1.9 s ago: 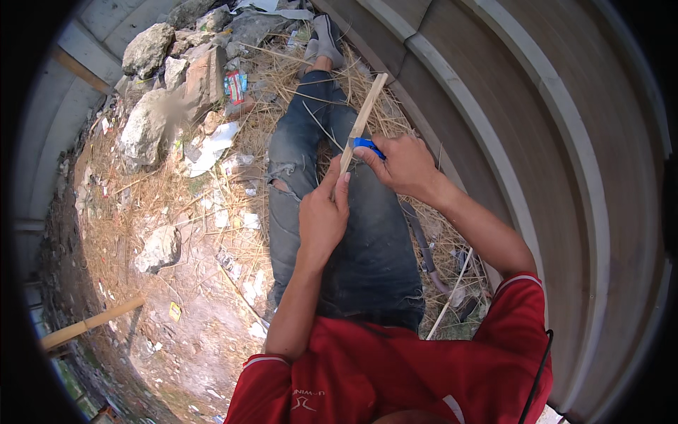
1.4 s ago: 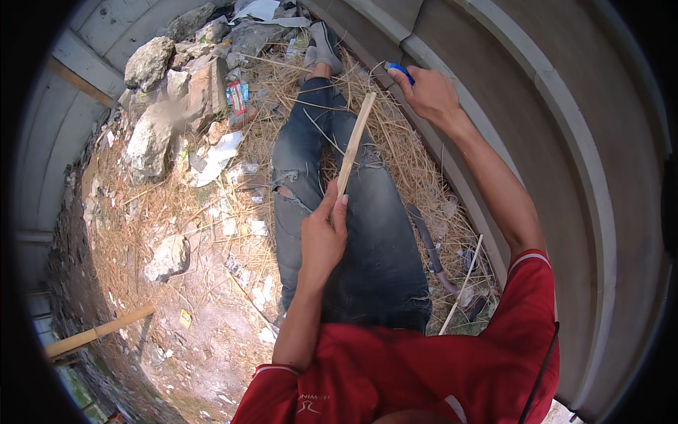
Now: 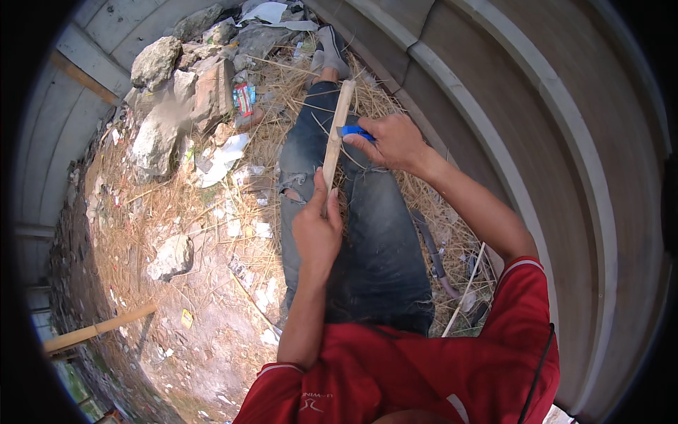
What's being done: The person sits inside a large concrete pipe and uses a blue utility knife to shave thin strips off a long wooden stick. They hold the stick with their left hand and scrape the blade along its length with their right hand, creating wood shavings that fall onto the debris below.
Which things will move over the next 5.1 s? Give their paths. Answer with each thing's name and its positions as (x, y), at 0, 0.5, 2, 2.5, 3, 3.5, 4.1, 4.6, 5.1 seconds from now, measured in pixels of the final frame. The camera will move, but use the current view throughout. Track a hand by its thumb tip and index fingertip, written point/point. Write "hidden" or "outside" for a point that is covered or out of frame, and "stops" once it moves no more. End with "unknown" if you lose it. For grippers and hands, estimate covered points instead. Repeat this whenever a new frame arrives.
long wooden stick: (329, 167) (335, 175) (309, 281) (306, 288) (310, 283) (307, 287) (300, 317) (308, 291) (321, 279)
blue utility knife: (354, 132) (410, 75) (404, 220) (439, 197) (406, 216) (395, 224) (395, 223) (433, 216) (405, 218)
left hand: (335, 194)/(321, 171) (337, 202)/(324, 179) (390, 221)/(383, 211) (379, 245)/(371, 241) (391, 225)/(380, 221) (382, 233)/(370, 229) (365, 262)/(352, 262) (373, 229)/(365, 225) (386, 224)/(390, 205)
right hand: (351, 133)/(369, 128) (408, 81)/(414, 102) (398, 222)/(404, 227) (439, 193)/(435, 208) (402, 218)/(405, 228) (390, 225)/(396, 232) (396, 220)/(400, 230) (432, 218)/(422, 228) (400, 219)/(403, 229)

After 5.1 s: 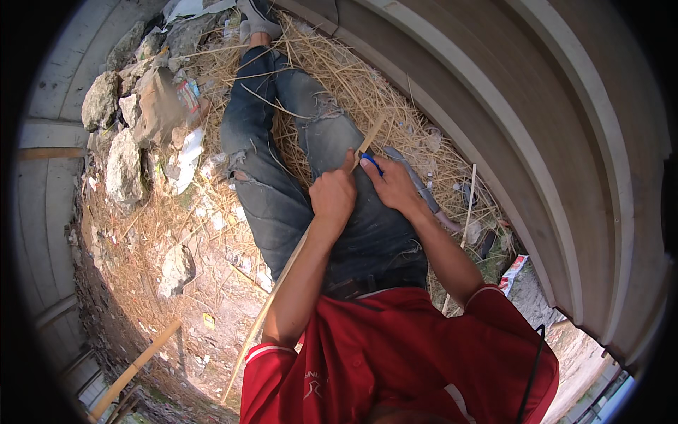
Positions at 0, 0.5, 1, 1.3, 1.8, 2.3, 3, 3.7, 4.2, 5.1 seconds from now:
long wooden stick: (298, 250) (301, 245) (299, 252) (289, 270) (286, 264) (274, 284) (276, 279) (309, 230) stops
blue utility knife: (371, 161) (431, 110) (405, 125) (400, 139) (438, 106) (374, 166) (405, 118) (391, 125) (418, 112) (366, 150)
left hand: (350, 173)/(350, 152) (349, 186)/(352, 164) (347, 190)/(350, 168) (350, 181)/(348, 166) (351, 185)/(347, 173) (353, 178)/(355, 167) (351, 180)/(352, 167) (349, 178)/(353, 173) stops
right hand: (364, 164)/(373, 173) (417, 110)/(420, 126) (398, 130)/(406, 142) (393, 140)/(400, 150) (426, 108)/(430, 121) (367, 165)/(381, 162) (390, 125)/(402, 128) (379, 133)/(392, 134) (403, 116)/(411, 121) (361, 147)/(374, 151)

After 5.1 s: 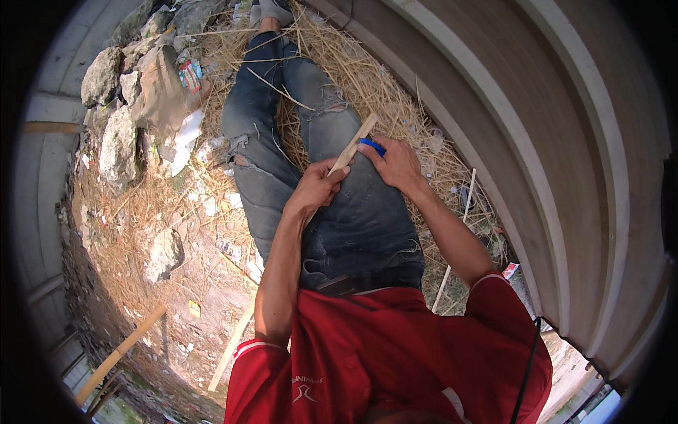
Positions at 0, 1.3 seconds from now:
blue utility knife: (371, 145) (416, 117)
right hand: (367, 141)/(379, 147) (408, 115)/(414, 127)

